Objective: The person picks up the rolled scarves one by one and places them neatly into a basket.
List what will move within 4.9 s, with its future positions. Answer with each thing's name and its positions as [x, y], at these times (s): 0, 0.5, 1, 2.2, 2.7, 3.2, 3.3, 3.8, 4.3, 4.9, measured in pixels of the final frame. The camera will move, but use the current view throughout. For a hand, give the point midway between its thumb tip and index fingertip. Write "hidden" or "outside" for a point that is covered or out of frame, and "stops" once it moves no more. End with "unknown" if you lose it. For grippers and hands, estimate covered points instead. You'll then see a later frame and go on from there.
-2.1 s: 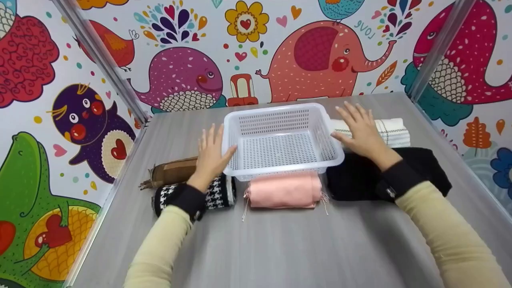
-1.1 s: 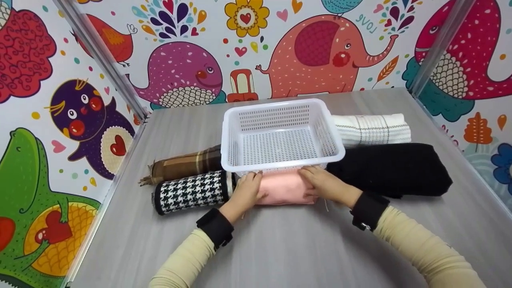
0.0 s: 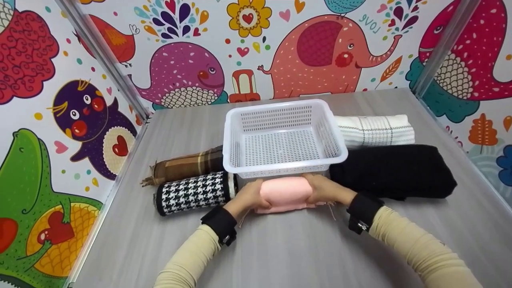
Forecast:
pink rolled scarf: [286, 194] [287, 197] [288, 165] [282, 135] [283, 141] stops
black rolled scarf: [392, 172] [392, 172] [392, 172] [392, 172] [392, 172] [392, 172] [392, 172] [392, 172] [392, 172] [381, 181]
left hand: [267, 201] [266, 203] [266, 172] unknown
right hand: [302, 195] [306, 200] [312, 166] [299, 136] [299, 140] [297, 116] [307, 105] [393, 139] [405, 166] [392, 175]

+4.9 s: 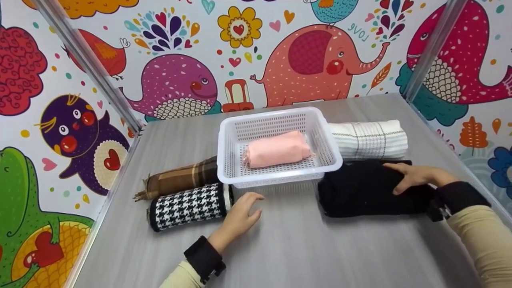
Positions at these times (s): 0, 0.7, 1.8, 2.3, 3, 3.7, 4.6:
black rolled scarf: [378, 188] [317, 215] [310, 215] [308, 212] [291, 147] [284, 151] [280, 157]
left hand: [262, 207] [274, 211] [270, 226] [267, 219] [240, 151] [243, 152] [253, 165]
right hand: [388, 181] [331, 203] [334, 207] [334, 202] [332, 138] [311, 141] [306, 159]

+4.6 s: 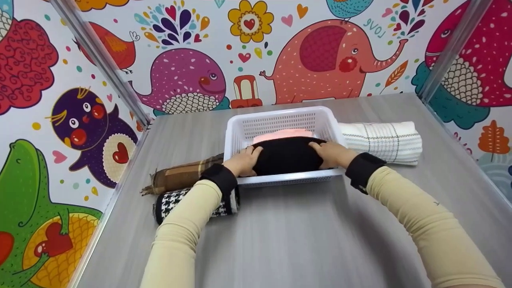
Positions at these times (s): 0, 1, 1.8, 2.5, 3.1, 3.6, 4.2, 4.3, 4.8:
houndstooth rolled scarf: [192, 202] [192, 202] [200, 204] [226, 212] [284, 206] [298, 205] stops
left hand: [260, 164] [210, 163] [200, 204] [228, 213] [282, 207] [296, 206] [269, 211] stops
right hand: [314, 159] [356, 140] [369, 157] [368, 176] [324, 198] [314, 206] [320, 206] stops

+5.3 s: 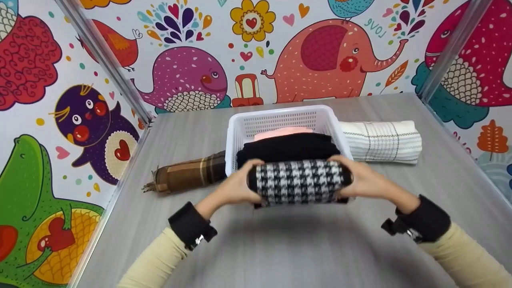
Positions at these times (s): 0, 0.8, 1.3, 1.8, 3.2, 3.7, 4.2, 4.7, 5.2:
houndstooth rolled scarf: [299, 182] [286, 121] [284, 124] stops
brown plaid rolled scarf: [194, 173] [194, 173] [194, 173] [194, 173] [194, 173] [194, 173] [196, 174] [196, 181] [198, 195]
left hand: [263, 184] [258, 119] [257, 127] [257, 125] [231, 109] [199, 161] [204, 177] [204, 185] [201, 203]
right hand: [331, 179] [309, 115] [306, 122] [303, 123] [358, 89] [418, 134] [436, 144] [426, 145] [427, 146]

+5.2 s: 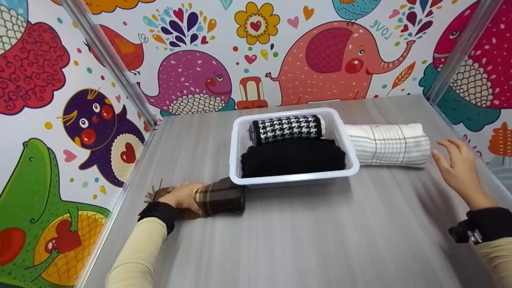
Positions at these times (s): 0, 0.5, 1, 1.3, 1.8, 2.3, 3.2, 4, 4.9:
brown plaid rolled scarf: [202, 199] [222, 211] [286, 207] [304, 205] [307, 206] [306, 207] [306, 207] [293, 135] [290, 148]
left hand: [205, 206] [226, 215] [287, 211] [307, 208] [297, 209] [273, 212] [271, 211] [259, 141] [259, 154]
right hand: [436, 150] [422, 153] [383, 158] [348, 187] [332, 208] [337, 208] [339, 205] [330, 135] [325, 151]

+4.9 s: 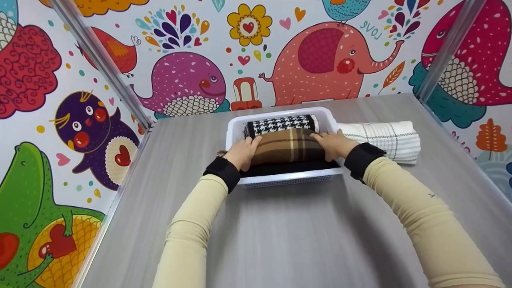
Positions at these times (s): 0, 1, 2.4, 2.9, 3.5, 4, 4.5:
white checked rolled scarf: [379, 142] [378, 141] [385, 184] [349, 202] [297, 207] stops
left hand: [254, 154] [199, 170] [206, 180] [212, 197] [259, 205] [263, 214] [260, 213]
right hand: [318, 150] [364, 139] [372, 189] [331, 206] [282, 212] [325, 205] [327, 200]

